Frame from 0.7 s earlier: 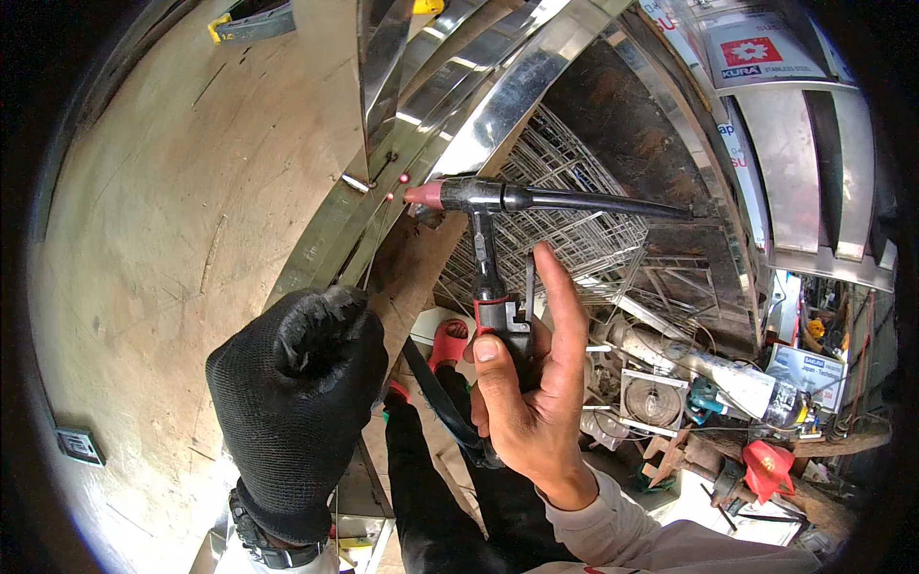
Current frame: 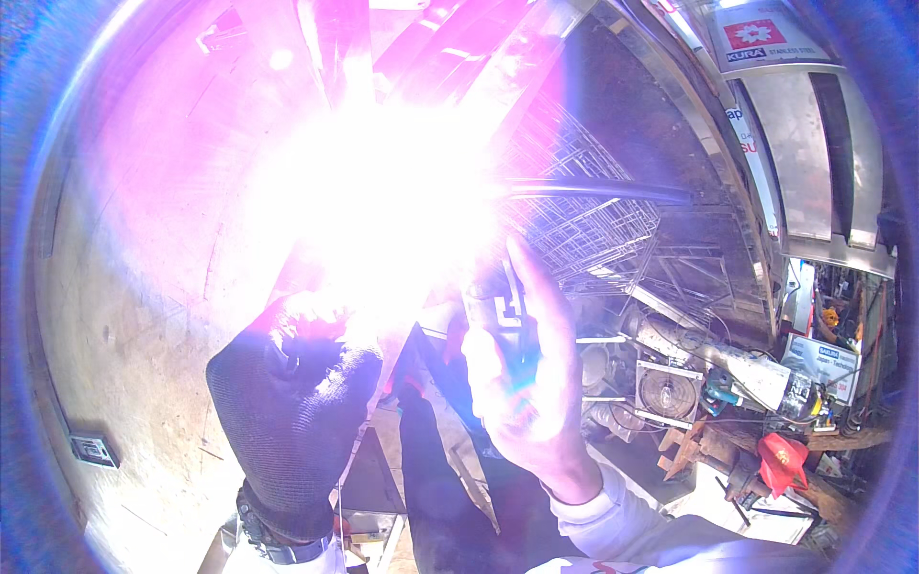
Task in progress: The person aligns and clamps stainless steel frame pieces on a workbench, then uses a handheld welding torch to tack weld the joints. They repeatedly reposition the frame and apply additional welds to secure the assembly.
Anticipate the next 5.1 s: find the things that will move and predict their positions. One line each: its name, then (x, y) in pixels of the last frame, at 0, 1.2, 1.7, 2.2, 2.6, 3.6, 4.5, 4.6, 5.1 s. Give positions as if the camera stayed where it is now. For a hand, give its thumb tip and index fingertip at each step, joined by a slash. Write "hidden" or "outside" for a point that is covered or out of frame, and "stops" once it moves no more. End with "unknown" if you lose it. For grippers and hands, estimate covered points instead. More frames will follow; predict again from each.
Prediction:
black TIG welding torch with pink nozzle: (482, 265) (478, 260) (479, 261) (487, 260) (473, 265) (474, 263) (473, 266) (489, 263) (504, 281)
left hand: (355, 332)/(346, 305) (360, 326)/(344, 303) (360, 327)/(350, 308) (366, 332)/(354, 299) (361, 334)/(348, 303) (354, 320)/(338, 292) (356, 331)/(343, 301) (363, 333)/(350, 302) (341, 328)/(332, 289)
right hand: (472, 344)/(514, 248) (475, 342)/(521, 245) (477, 344)/(522, 244) (480, 344)/(525, 250) (466, 346)/(518, 251) (470, 345)/(516, 253) (464, 351)/(513, 254) (475, 352)/(526, 256) (505, 354)/(543, 273)

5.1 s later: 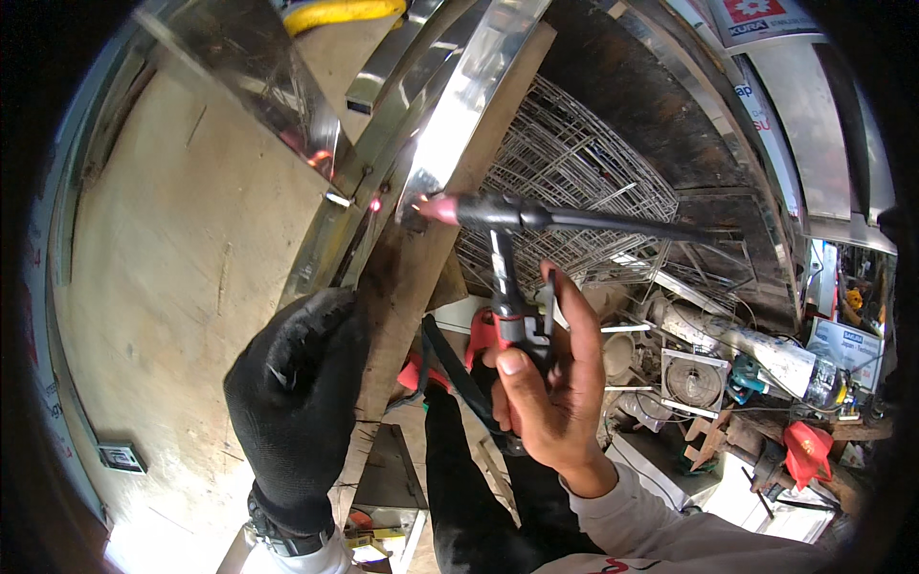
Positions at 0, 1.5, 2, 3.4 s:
black TIG welding torch with pink nozzle: (505, 281) (791, 245) (774, 267) (683, 95)
thin metal filler rod: (358, 276) hidden outside outside
right hand: (508, 354)/(547, 270) (797, 257)/(784, 249) (787, 277)/(769, 269) (714, 112)/(663, 93)

